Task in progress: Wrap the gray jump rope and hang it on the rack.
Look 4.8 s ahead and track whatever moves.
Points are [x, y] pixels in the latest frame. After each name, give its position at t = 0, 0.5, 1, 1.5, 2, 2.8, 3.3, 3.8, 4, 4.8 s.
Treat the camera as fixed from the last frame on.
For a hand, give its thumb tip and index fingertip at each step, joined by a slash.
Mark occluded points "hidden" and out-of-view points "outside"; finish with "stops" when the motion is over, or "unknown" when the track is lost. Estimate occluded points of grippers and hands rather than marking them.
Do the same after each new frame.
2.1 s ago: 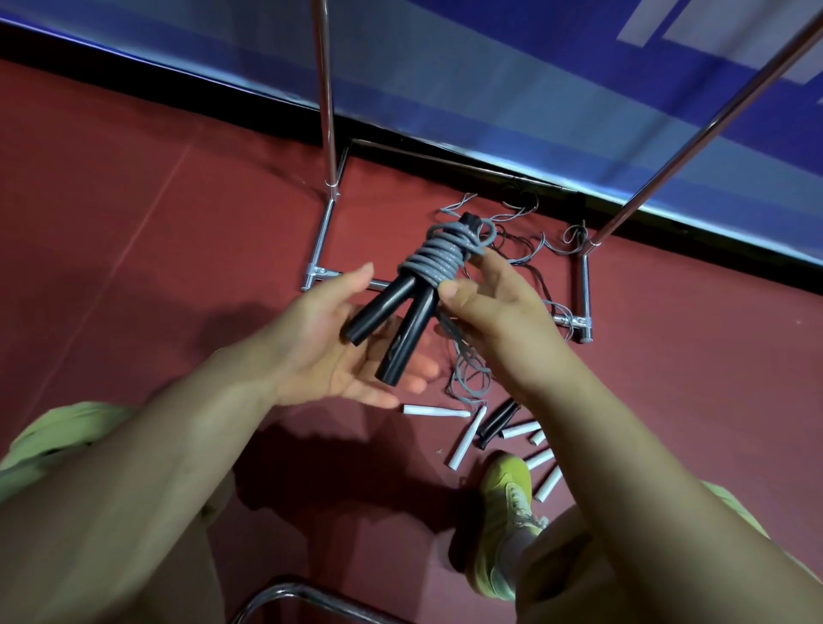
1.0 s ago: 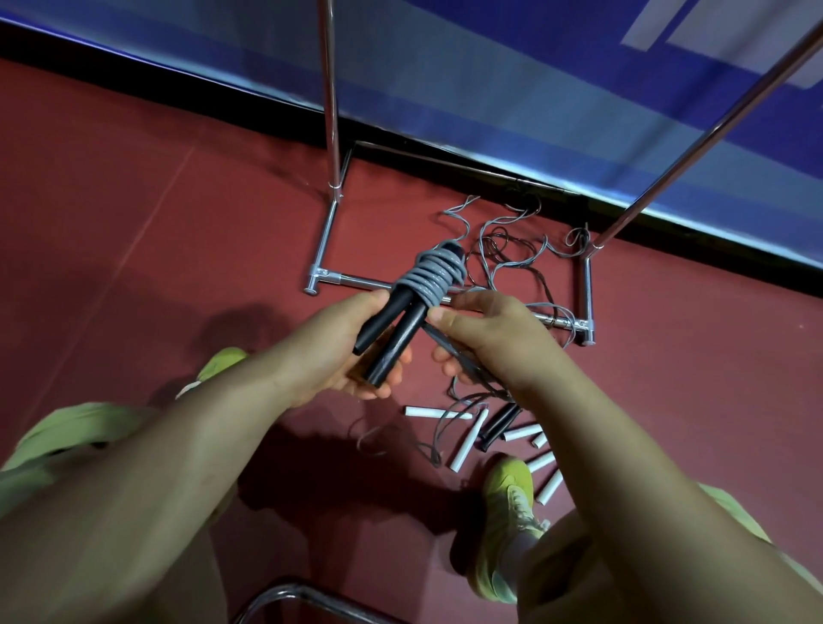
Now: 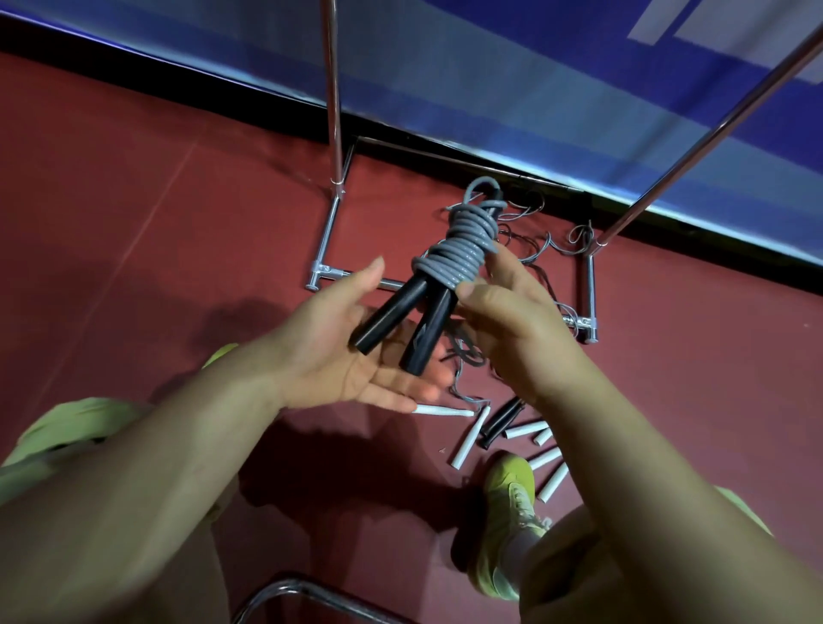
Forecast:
gray jump rope with black handles: [440, 275] [426, 288] [430, 303] [434, 296] [432, 271] [428, 298] [436, 301] [438, 279] [435, 275] [435, 291]
left hand: [395, 265]/[448, 355] [398, 288]/[419, 358] [405, 313]/[398, 350] [430, 349]/[403, 325] [392, 281]/[446, 354] [398, 295]/[413, 352] [421, 335]/[406, 329] [386, 267]/[440, 352] [391, 275]/[448, 355] [406, 302]/[430, 356]
right hand: [453, 291]/[440, 249] [441, 301]/[435, 292] [430, 309]/[433, 314] [422, 305]/[432, 294] [447, 288]/[428, 261] [440, 306]/[439, 308] [429, 306]/[429, 297] [448, 289]/[433, 271] [451, 284]/[433, 263] [443, 280]/[463, 320]

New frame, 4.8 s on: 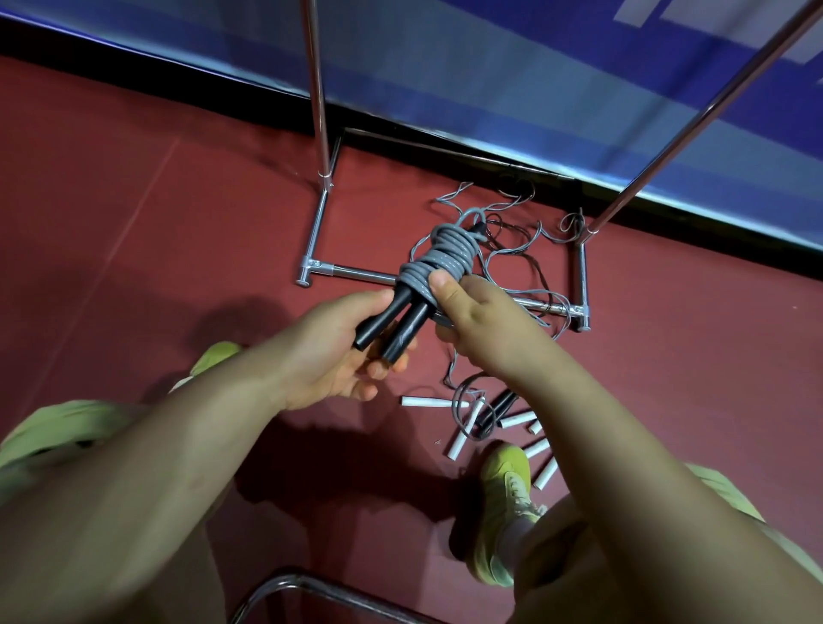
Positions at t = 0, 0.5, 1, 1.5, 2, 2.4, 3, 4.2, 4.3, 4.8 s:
gray jump rope with black handles: [422, 282] [419, 285] [423, 294] [421, 289] [411, 303] [403, 291] [405, 306] [412, 306] stops
left hand: [393, 294]/[419, 348] [393, 294]/[411, 334] [399, 313]/[383, 309] [392, 283]/[428, 339] [384, 285]/[403, 359] [374, 279]/[391, 334] [413, 347]/[382, 327] [396, 297]/[415, 368] [393, 294]/[413, 362] [418, 328]/[384, 329]
right hand: [430, 271]/[451, 310] [427, 274]/[444, 341] [428, 271]/[413, 321] [425, 291]/[426, 311] [421, 295]/[418, 336] [415, 288]/[466, 336] [414, 286]/[424, 341] [426, 289]/[441, 351] [425, 285]/[456, 345] [420, 275]/[433, 330]

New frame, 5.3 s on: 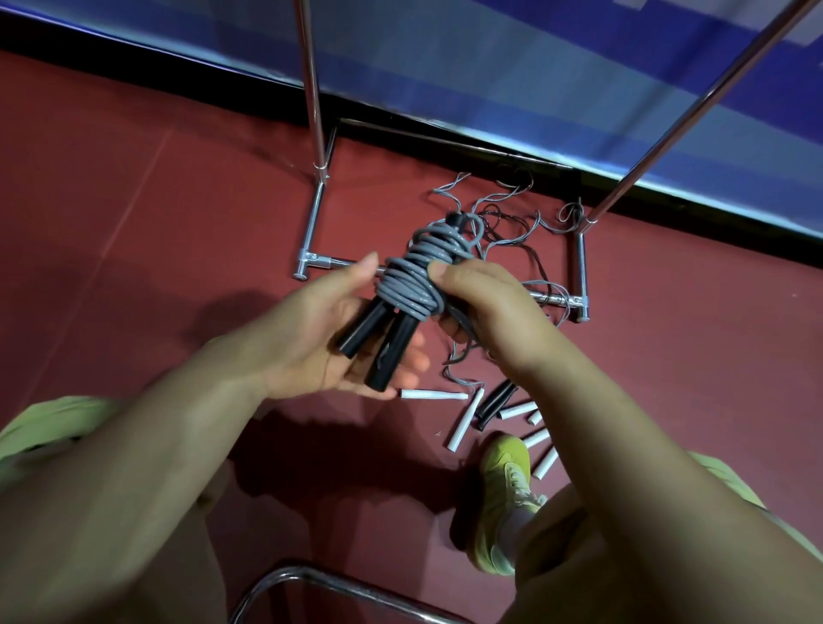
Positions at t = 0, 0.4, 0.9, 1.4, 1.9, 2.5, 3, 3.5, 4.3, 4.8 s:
gray jump rope with black handles: [409, 289] [399, 284] [396, 289] [396, 298] [392, 295] [389, 292] [390, 287] [384, 314] [371, 304] [377, 305]
left hand: [382, 263]/[423, 352] [391, 239]/[411, 339] [381, 272]/[392, 329] [412, 333]/[386, 318] [379, 265]/[398, 316] [391, 261]/[417, 310] [392, 287]/[396, 293] [420, 346]/[403, 264] [401, 298]/[397, 289] [421, 318]/[408, 290]
right hand: [425, 268]/[430, 306] [422, 264]/[431, 304] [419, 277]/[451, 324] [409, 273]/[436, 316] [415, 271]/[422, 301] [407, 277]/[405, 312] [413, 287]/[415, 301] [405, 282]/[430, 315] [426, 275]/[426, 249] [437, 248]/[459, 234]

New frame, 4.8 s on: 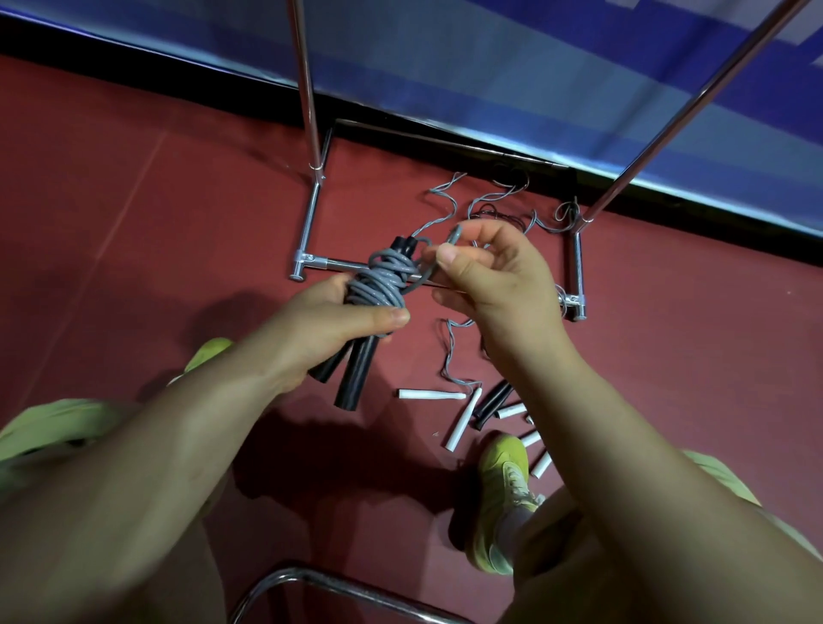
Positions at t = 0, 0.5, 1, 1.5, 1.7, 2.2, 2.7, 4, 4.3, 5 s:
gray jump rope with black handles: [372, 306] [382, 319] [381, 322] [385, 331] [389, 332] [387, 353] [378, 342] [393, 295] [432, 107] hidden
left hand: [416, 319]/[402, 291] [391, 266]/[403, 287] [398, 302]/[401, 284] [410, 346]/[420, 281] [413, 356]/[433, 280] [406, 382]/[441, 307] [416, 343]/[413, 277] [395, 245]/[391, 240] outside unknown
right hand: [431, 249]/[453, 235] [435, 250]/[429, 260] [429, 266]/[440, 251] [419, 317]/[427, 305] [427, 318]/[433, 312] [422, 338]/[417, 335] [399, 286]/[409, 292] [414, 232]/[391, 230] outside unknown

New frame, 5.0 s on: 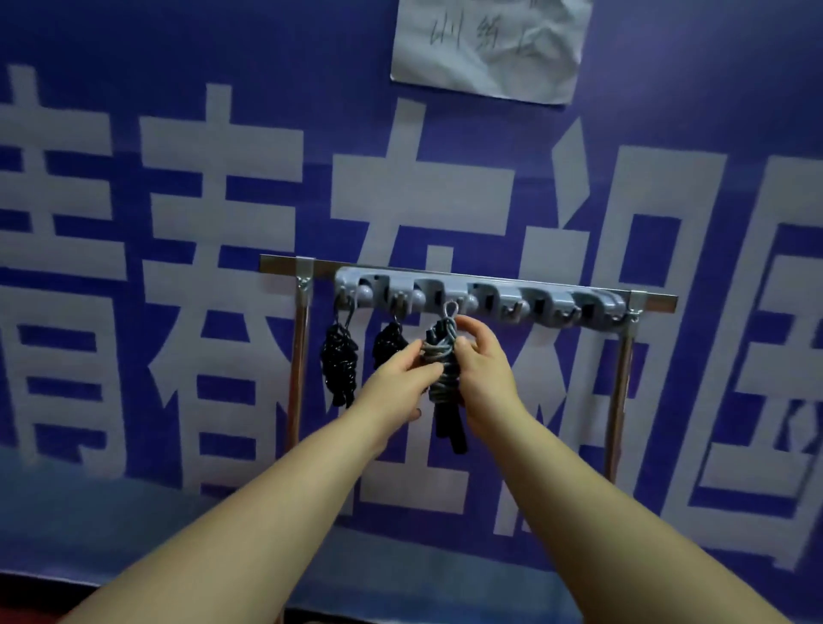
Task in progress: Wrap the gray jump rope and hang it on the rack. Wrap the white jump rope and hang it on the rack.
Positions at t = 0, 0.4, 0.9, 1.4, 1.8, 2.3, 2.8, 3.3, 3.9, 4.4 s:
gray jump rope with black handles: [444, 373] [463, 351] [472, 355] [457, 370] [450, 351] hidden hidden hidden hidden hidden
left hand: [439, 361]/[427, 331] [466, 347]/[461, 322] [474, 349]/[471, 338] [464, 372]/[465, 348] [392, 611]/[389, 581] outside outside outside outside outside
right hand: [458, 337]/[447, 316] [477, 314]/[464, 298] [479, 312]/[464, 308] [462, 345]/[463, 353] [422, 594]/[427, 592] outside outside outside outside outside

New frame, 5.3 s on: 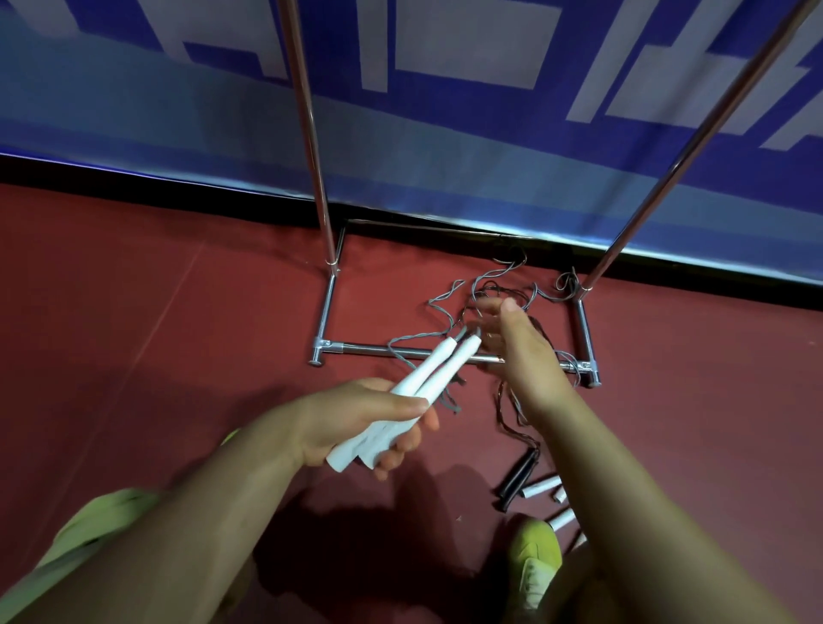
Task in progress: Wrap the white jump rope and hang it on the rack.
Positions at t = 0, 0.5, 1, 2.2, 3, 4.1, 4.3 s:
jump rope with white handles: [406, 399] [380, 406] [346, 377] [377, 393] [359, 394] [389, 387] [395, 372]
left hand: [429, 408]/[437, 429] [424, 383]/[426, 398] [384, 382]/[400, 354] [417, 365]/[422, 343] [401, 374]/[400, 384] [411, 348]/[432, 394] [406, 345]/[426, 392]
right hand: [501, 292]/[464, 303] [455, 315]/[424, 369] [405, 385]/[400, 378] [418, 342]/[449, 373] [437, 343]/[437, 345] [440, 329]/[457, 351] [449, 321]/[463, 357]

